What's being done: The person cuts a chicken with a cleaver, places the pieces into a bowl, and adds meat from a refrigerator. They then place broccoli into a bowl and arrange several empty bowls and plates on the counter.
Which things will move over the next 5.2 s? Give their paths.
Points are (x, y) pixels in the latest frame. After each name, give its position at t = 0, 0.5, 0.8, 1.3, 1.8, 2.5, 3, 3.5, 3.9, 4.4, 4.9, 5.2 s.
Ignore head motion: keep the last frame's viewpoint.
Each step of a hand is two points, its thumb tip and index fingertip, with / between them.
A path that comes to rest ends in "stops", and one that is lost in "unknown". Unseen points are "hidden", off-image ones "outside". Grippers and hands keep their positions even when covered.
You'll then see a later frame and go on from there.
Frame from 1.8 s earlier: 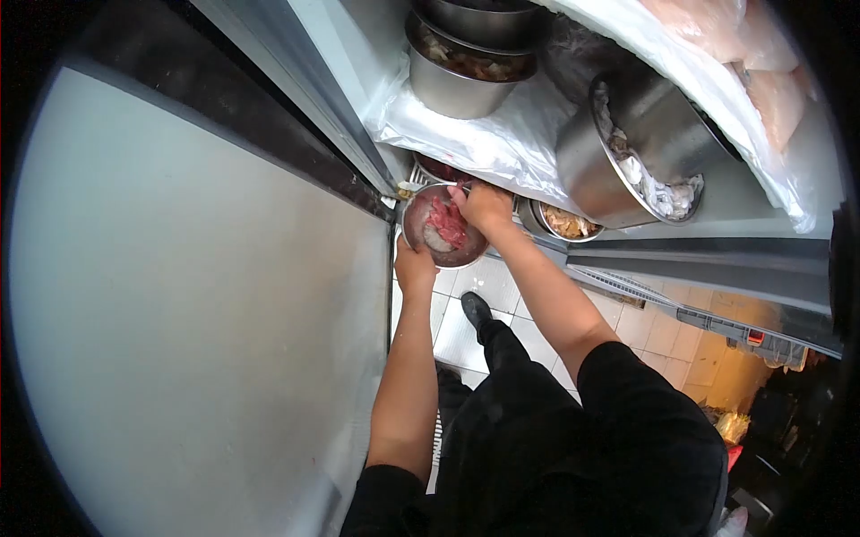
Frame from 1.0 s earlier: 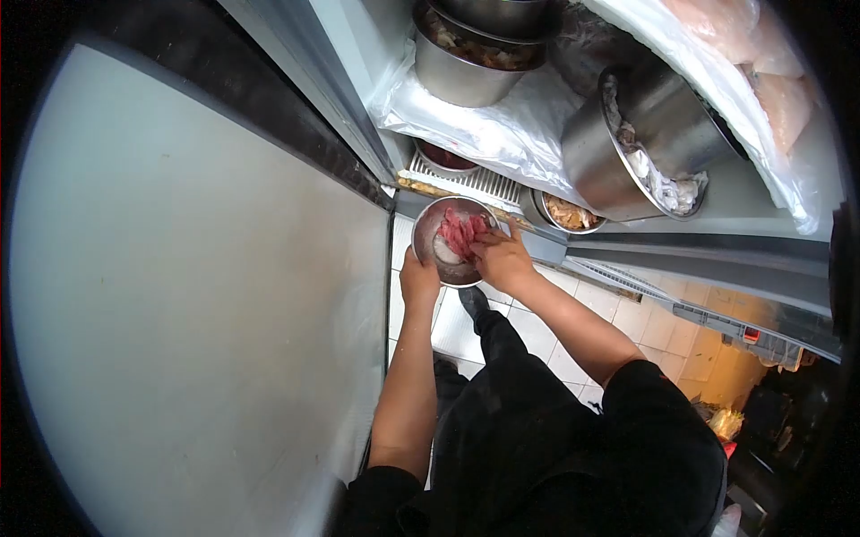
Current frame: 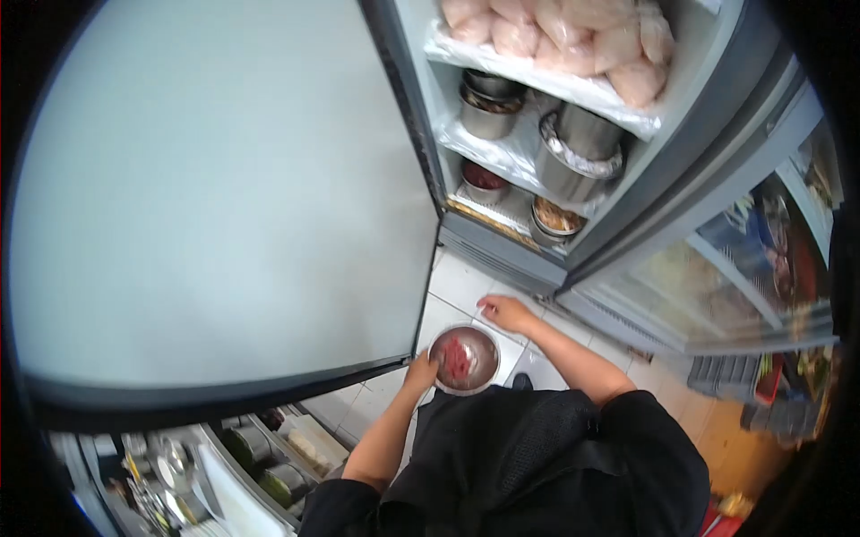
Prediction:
steel bowl with raw red meat: (464, 358) (395, 405) (420, 380) (312, 357) (198, 294) (99, 282) (90, 273) (94, 275) (94, 275) (80, 287) (107, 309) (105, 303)
refrigerator door: (235, 208) (299, 193) (492, 105) stops
left hand: (437, 356)/(432, 349) (393, 429)/(389, 418) (406, 406)/(403, 394) (299, 376)/(302, 366) (193, 312)/(197, 316) (100, 295)/(103, 296) (89, 280)/(92, 280) (93, 280)/(97, 281) (91, 282)/(96, 287) (79, 292)/(81, 293) (108, 316)/(109, 316) (107, 312)/(108, 312)
right hand: (484, 312)/(480, 305) (532, 371)/(528, 367) (516, 374)/(513, 367) (341, 327)/(347, 330) (210, 272)/(214, 272) (202, 225)/(205, 224) (176, 217)/(179, 217) (155, 215)/(156, 216) (142, 216)/(144, 218) (99, 260)/(98, 265) (113, 285)/(114, 289) (106, 300)/(103, 309)

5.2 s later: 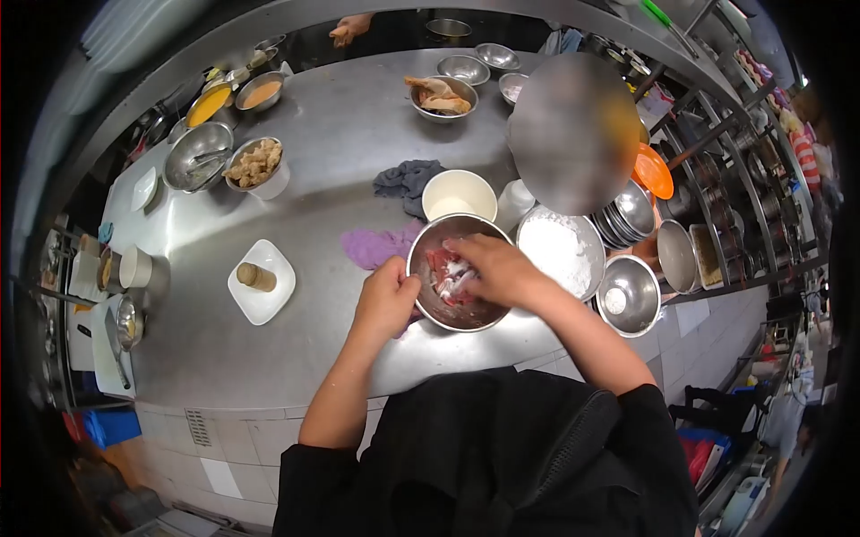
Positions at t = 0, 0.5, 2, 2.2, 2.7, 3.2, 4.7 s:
steel bowl with raw red meat: (461, 271) (366, 327) (130, 474) (118, 469) (87, 453) (85, 458) (47, 390)
left hand: (413, 278)/(406, 286) (323, 363)/(323, 372) (137, 492)/(139, 496) (124, 485)/(126, 488) (90, 465)/(91, 466) (87, 466)/(87, 467) unknown
right hand: (469, 282)/(455, 245) (378, 334)/(342, 320) (100, 465)/(100, 467) (86, 447)/(86, 447) (59, 400)/(59, 398) unknown

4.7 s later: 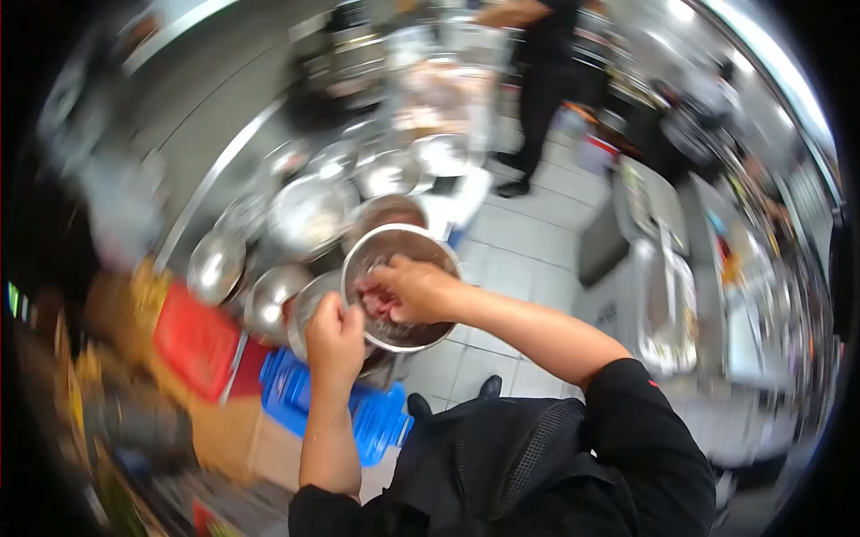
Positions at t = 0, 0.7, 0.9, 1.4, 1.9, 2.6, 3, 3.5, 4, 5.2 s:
steel bowl with raw red meat: (400, 287) (691, 415) (711, 411) (772, 389) (798, 329) (792, 306) stops
small steel mixing bowl: hidden hidden hidden hidden hidden (812, 357) (812, 358) (816, 354) (825, 361) (811, 381)
left hand: (352, 308)/(343, 320) (699, 400)/(696, 401) (719, 395)/(717, 395) (779, 375)/(777, 374) (801, 332)/(799, 333) (807, 323)/(806, 320) (810, 353)/(809, 348) (815, 348)/(814, 346) (823, 356)/(824, 354) (812, 385)/(812, 385)
right hand: (393, 311)/(365, 284) (728, 422)/(735, 410) (739, 440)/(740, 437) (686, 493)/(681, 497) (745, 473)/(742, 473) (760, 461)/(758, 462) (801, 412)/(800, 412) (802, 377)/(802, 373) (807, 377)/(806, 374) unknown

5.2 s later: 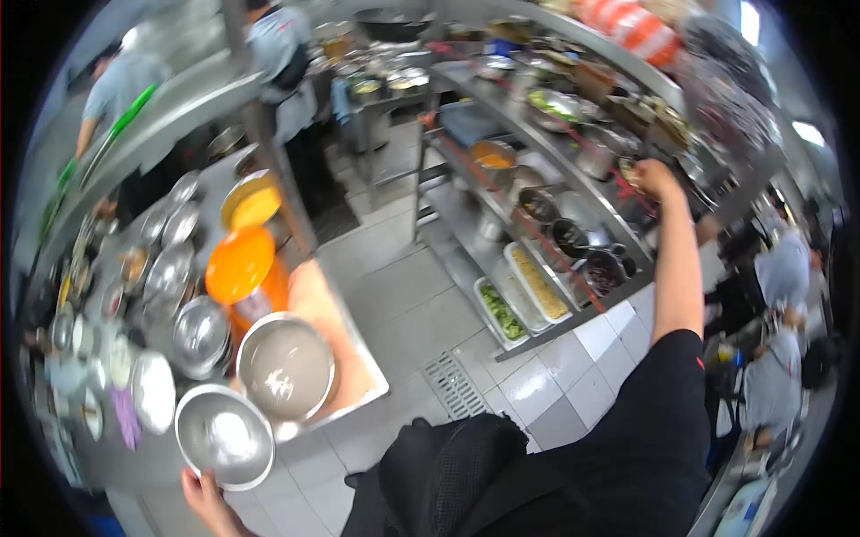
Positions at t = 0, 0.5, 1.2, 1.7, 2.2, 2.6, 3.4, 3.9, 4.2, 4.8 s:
small steel mixing bowl: (224, 436) (232, 521) (92, 441) (89, 372) hidden hidden hidden hidden hidden hidden
wide-rimmed steel mixing bowl: (207, 430) (207, 430) (204, 428) (214, 424) (213, 490) (293, 510) (279, 477) (282, 478) (283, 473) (298, 440)
pinch of pale vegetable strips: (630, 173) (277, 417) (106, 447) (101, 370) hidden hidden hidden hidden hidden hidden
left hand: (204, 468)/(203, 471) (227, 528)/(228, 534) (105, 453)/(108, 459) (98, 383)/(103, 384) (177, 516)/(185, 513) (273, 517)/(275, 521) (261, 481)/(261, 484) (263, 485)/(264, 488) (265, 480)/(265, 484) (284, 445)/(286, 447)
right hand: (639, 180)/(639, 177) (288, 414)/(271, 396) (203, 407)/(198, 392) (216, 413)/(220, 406) (211, 483)/(209, 478) (300, 490)/(304, 483) (321, 407)/(322, 400) (276, 409)/(277, 390) (282, 400)/(281, 385) (286, 437)/(284, 428)

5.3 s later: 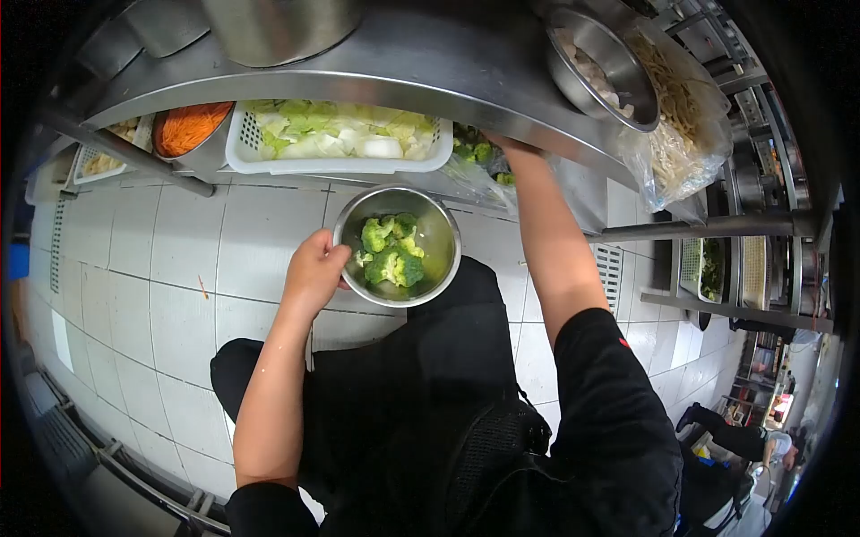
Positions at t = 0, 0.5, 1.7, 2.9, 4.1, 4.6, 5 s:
wide-rimmed steel mixing bowl: (396, 246) (406, 240) (411, 404) hidden hidden hidden hidden
handful of broccoli florets: (390, 251) (398, 247) (412, 401) hidden hidden hidden hidden
left hand: (346, 247)/(340, 258) (352, 243)/(344, 255) (300, 438)/(297, 435) (200, 509)/(177, 497) unknown
right hand: (477, 104)/(486, 87) (490, 148)/(493, 134) (512, 367)/(503, 310) unknown

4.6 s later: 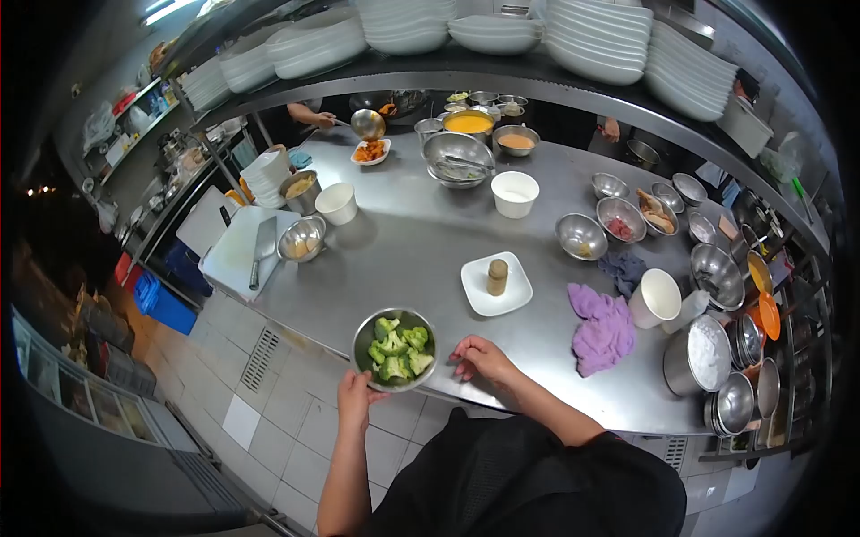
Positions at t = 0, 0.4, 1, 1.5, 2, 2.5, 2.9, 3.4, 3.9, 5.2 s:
wide-rimmed steel mixing bowl: (394, 349) (389, 245) (396, 197) (402, 163) stops
handful of broccoli florets: (396, 350) (392, 247) (397, 199) (401, 165) stops
white square dish: (494, 26) (494, 26) (494, 26) (507, 28) (432, 15) (399, 223) (400, 198) stops
steel bowl with peeled beige chunks: (301, 239) (301, 239) (301, 239) (301, 239) (301, 239) (301, 239) (301, 239) (301, 219) (298, 178) (298, 178)
left hand: (368, 371)/(373, 371) (364, 252)/(366, 256) (423, 41)/(433, 30) (505, 16)/(497, 18) (396, 23)/(396, 19) (390, 231)/(388, 224) (325, 201)/(325, 196) (276, 220)/(279, 219) (244, 168)/(239, 176) (245, 174)/(243, 178)
right hand: (461, 351)/(456, 353) (469, 331)/(465, 340) (506, 362)/(502, 359) (507, 363)/(502, 362) (508, 361)/(502, 360) (510, 355)/(503, 357) (513, 357)/(509, 358) (515, 357)/(512, 359) (518, 361)/(514, 363) (439, 288)/(441, 293)

